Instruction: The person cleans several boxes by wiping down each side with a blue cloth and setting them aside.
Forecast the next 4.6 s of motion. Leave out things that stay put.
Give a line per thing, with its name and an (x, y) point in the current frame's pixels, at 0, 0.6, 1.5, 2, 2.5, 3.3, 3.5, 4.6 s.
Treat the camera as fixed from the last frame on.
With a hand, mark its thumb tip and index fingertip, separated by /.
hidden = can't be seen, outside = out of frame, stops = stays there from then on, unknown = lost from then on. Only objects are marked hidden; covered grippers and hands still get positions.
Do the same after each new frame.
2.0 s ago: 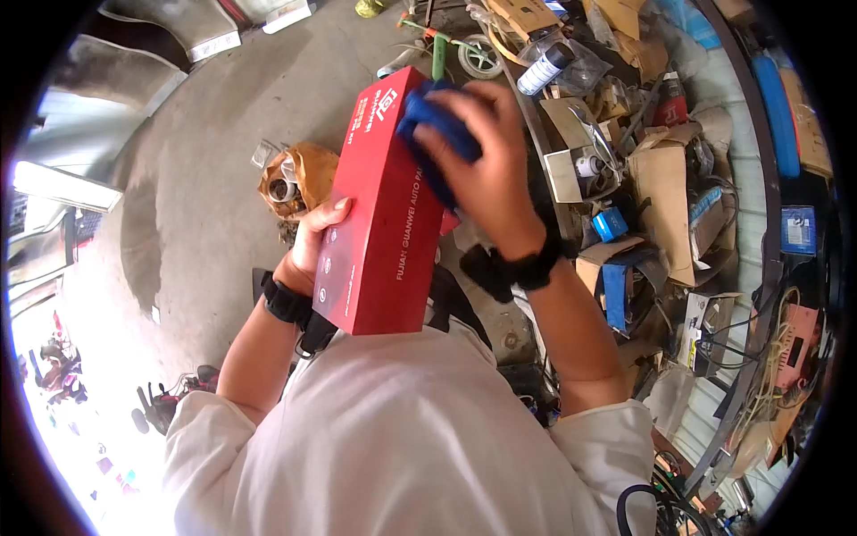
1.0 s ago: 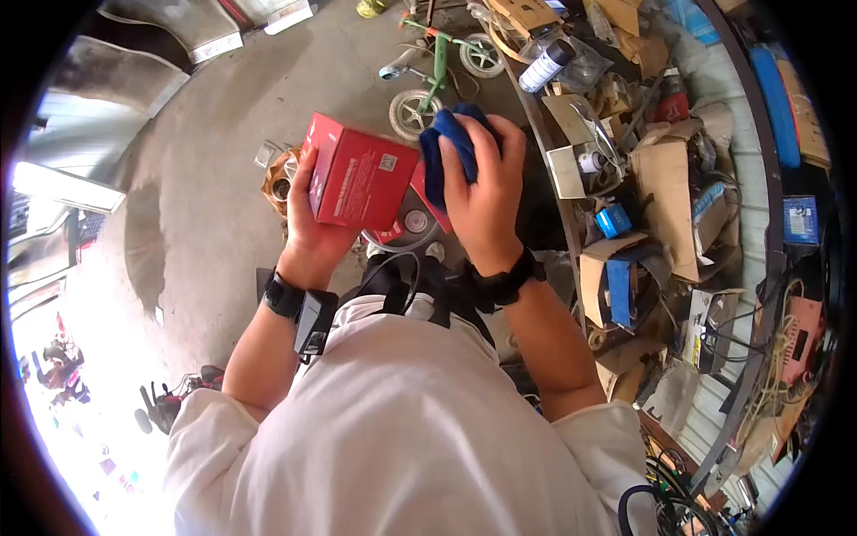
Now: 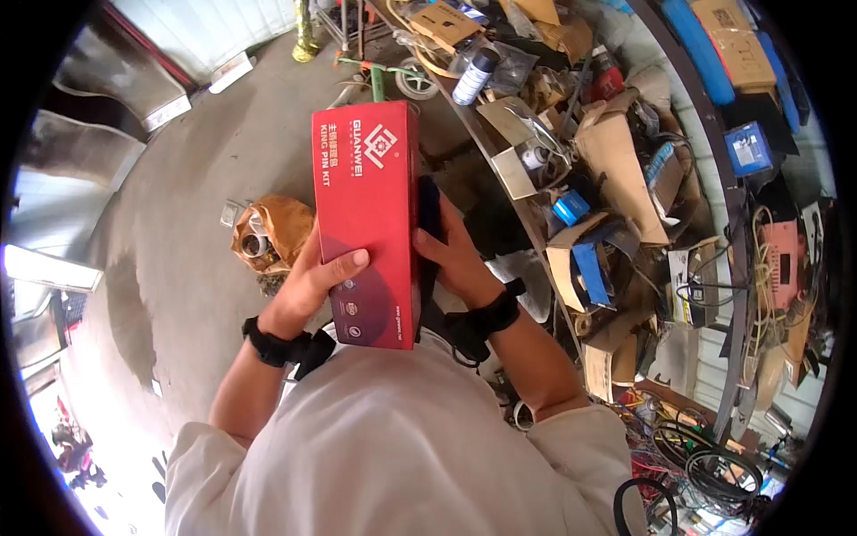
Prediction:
red king pin kit box: (367, 221) (389, 201) (376, 265) (373, 270) (372, 239) (252, 218) (259, 215) (293, 240)
blue cloth: (428, 221) (456, 267) (456, 210) (425, 272) (446, 246) (345, 262) (354, 281) (365, 292)
left hand: (358, 252)/(350, 197) (383, 272)/(333, 170) (363, 310)/(319, 222) (364, 305)/(334, 217) (368, 295)/(324, 206) (221, 243)/(246, 197) (228, 243)/(252, 196) (261, 261)/(291, 204)
right hand: (407, 230)/(410, 177) (437, 254)/(467, 206) (457, 207)/(455, 160) (403, 298)/(386, 278) (438, 203)/(440, 189) (379, 289)/(339, 270) (376, 270)/(335, 262) (356, 305)/(345, 282)

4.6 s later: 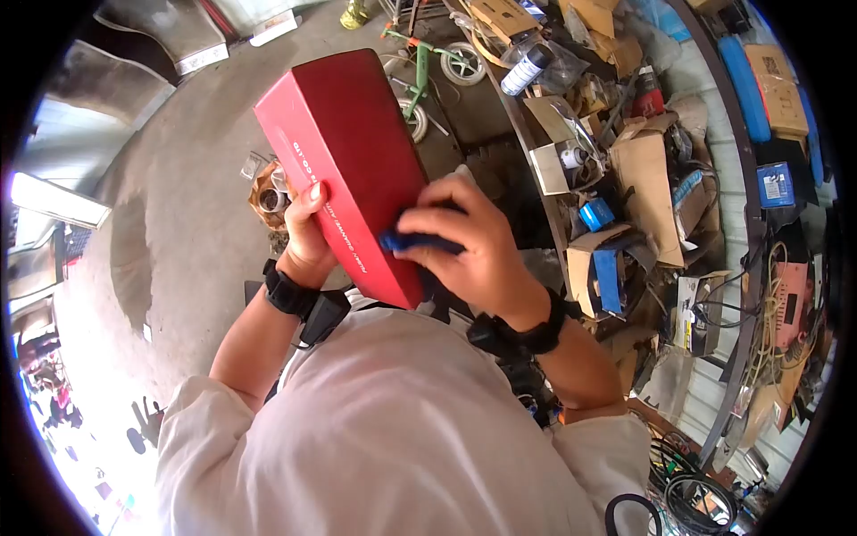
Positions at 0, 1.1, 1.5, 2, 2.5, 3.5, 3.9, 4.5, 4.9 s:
red king pin kit box: (351, 174) (316, 159) (339, 166) (376, 193) (341, 177) (346, 172) (333, 215) (389, 210) (390, 206)
blue cloth: (423, 239) (423, 216) (425, 213) (447, 152) (418, 233) (401, 177) (478, 245) (458, 249) (453, 216)
left hand: (316, 187)/(352, 141) (268, 176)/(309, 137) (277, 170)/(343, 132) (316, 181)/(381, 151) (259, 165)/(340, 136) (297, 146)/(334, 136) (329, 195)/(314, 211) (401, 210)/(363, 214) (403, 212)/(368, 211)
right hand: (408, 252)/(406, 223) (418, 231)/(414, 205) (421, 226)/(411, 195) (425, 159)/(428, 125) (417, 262)/(406, 237) (388, 214)/(385, 187) (483, 225)/(490, 217) (452, 230)/(466, 222) (417, 213)/(434, 194)

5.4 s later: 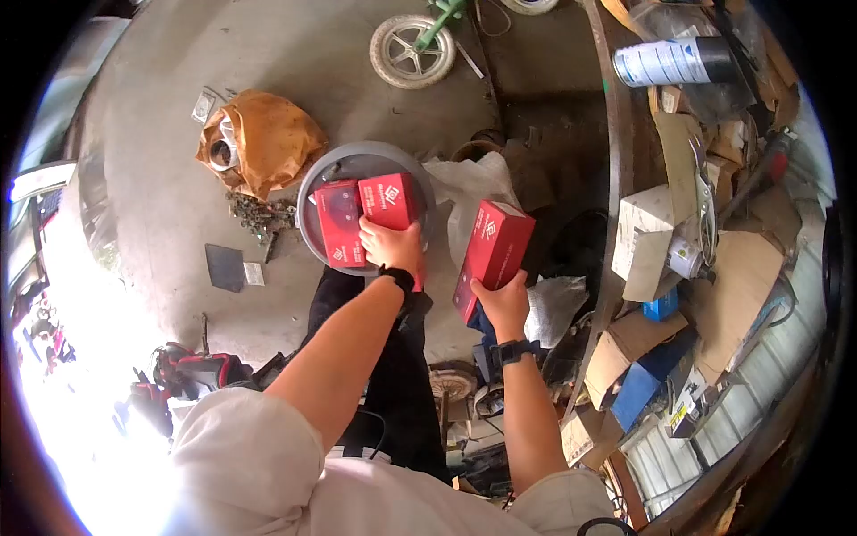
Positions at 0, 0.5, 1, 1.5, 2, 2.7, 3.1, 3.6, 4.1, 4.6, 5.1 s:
red king pin kit box: (493, 257) (470, 306) (420, 508) outside outside outside outside outside hidden outside outside
blue cloth: (487, 328) (477, 385) outside hidden hidden hidden hidden hidden outside outside hidden
left hand: (413, 225)/(362, 218) (457, 294)/(444, 252) (387, 529)/(430, 465) outside outside unknown
right hand: (475, 280)/(514, 270) (464, 336)/(487, 310) outside unknown

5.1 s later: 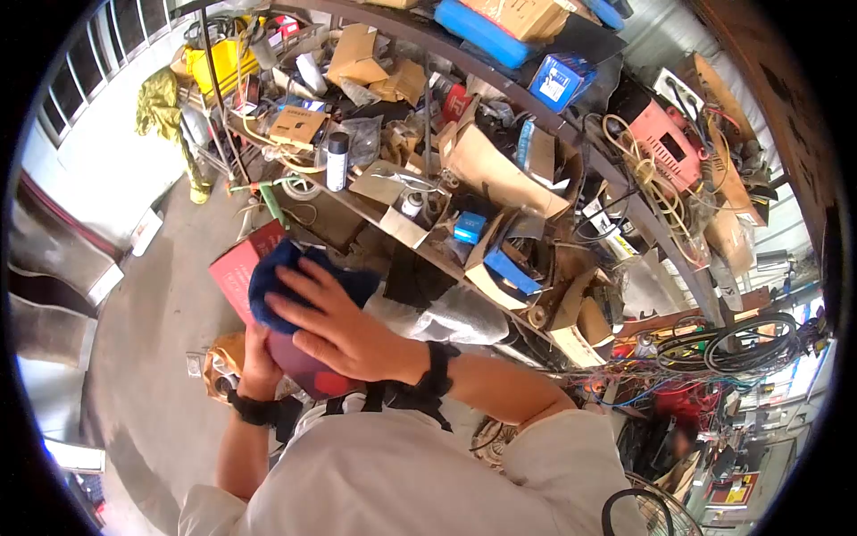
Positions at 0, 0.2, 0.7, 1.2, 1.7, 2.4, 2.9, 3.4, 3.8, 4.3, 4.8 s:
red king pin kit box: (285, 311) (303, 326) (304, 309) (247, 285) (255, 286) (300, 320) (266, 312) (315, 327) (293, 309) (268, 360) (305, 352)
blue cloth: (295, 284) (278, 247) (302, 233) (308, 293) (334, 298) (270, 249) (331, 309) (260, 270) (299, 316) (381, 326) (388, 365)
left hand: (266, 320)/(280, 287) (280, 326)/(296, 294) (281, 327)/(291, 287) (213, 286)/(237, 260) (230, 302)/(241, 264) (268, 320)/(296, 292) (252, 302)/(258, 282) (301, 315)/(290, 292) (264, 296)/(281, 293) (270, 346)/(246, 353) (310, 340)/(287, 354)
right hand: (299, 326)/(273, 286) (297, 278)/(277, 236) (315, 261)/(302, 213) (329, 319)/(308, 285) (316, 334)/(303, 271) (279, 262)/(262, 224) (327, 304)/(323, 276) (284, 299)/(257, 279) (329, 343)/(299, 334) (393, 332)/(383, 324) (397, 370)/(389, 364)

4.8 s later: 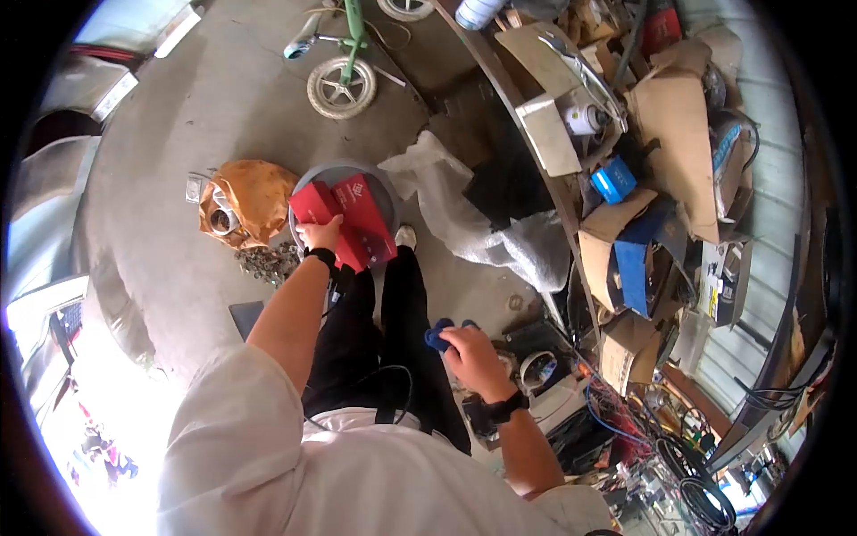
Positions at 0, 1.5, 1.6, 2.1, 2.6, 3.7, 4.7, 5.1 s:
red king pin kit box: (328, 225) (374, 291) stops
blue cloth: (441, 335) (731, 468) (738, 469) hidden (724, 529) hidden hidden hidden
right hand: (450, 348)/(443, 335) (741, 457)/(743, 457) (745, 459)/(750, 460) unknown

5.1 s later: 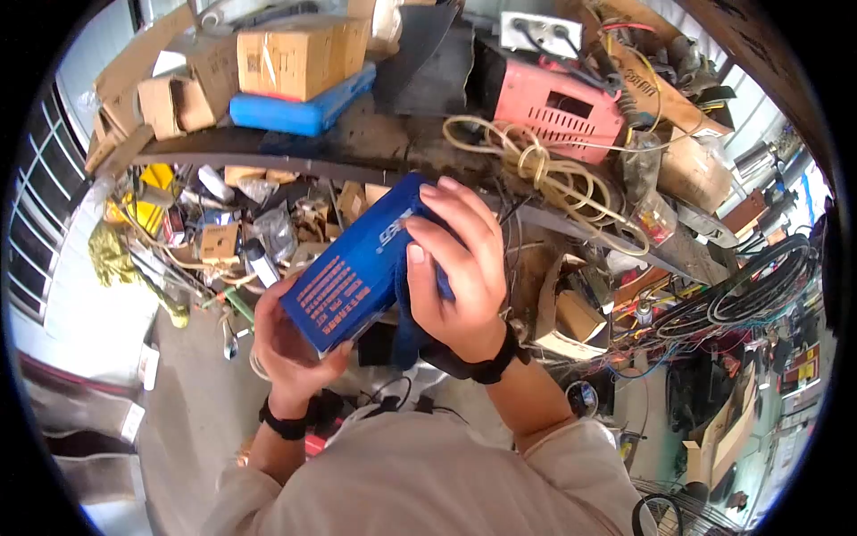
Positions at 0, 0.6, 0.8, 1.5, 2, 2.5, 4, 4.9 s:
blue cloth: (415, 301) (439, 358) (438, 358) (407, 343) (382, 351) (372, 342) hidden (256, 253)
blue king pin kit box: (362, 264) (411, 345) (408, 349) (403, 316) (368, 332) (375, 324) (295, 336) (234, 307)
left hand: (348, 346)/(289, 275) (405, 397)/(377, 356) (405, 401)/(375, 359) (410, 358)/(380, 318) (382, 374)/(346, 334) (372, 364)/(350, 320) (313, 380)/(277, 346) (254, 336)/(230, 289)
right hand: (407, 256)/(406, 225) (425, 340)/(414, 335) (422, 343)/(410, 339) (405, 347)/(389, 342) (376, 353)/(358, 349) (373, 340)/(358, 333) (301, 382)/(280, 376) (244, 295)/(217, 277)

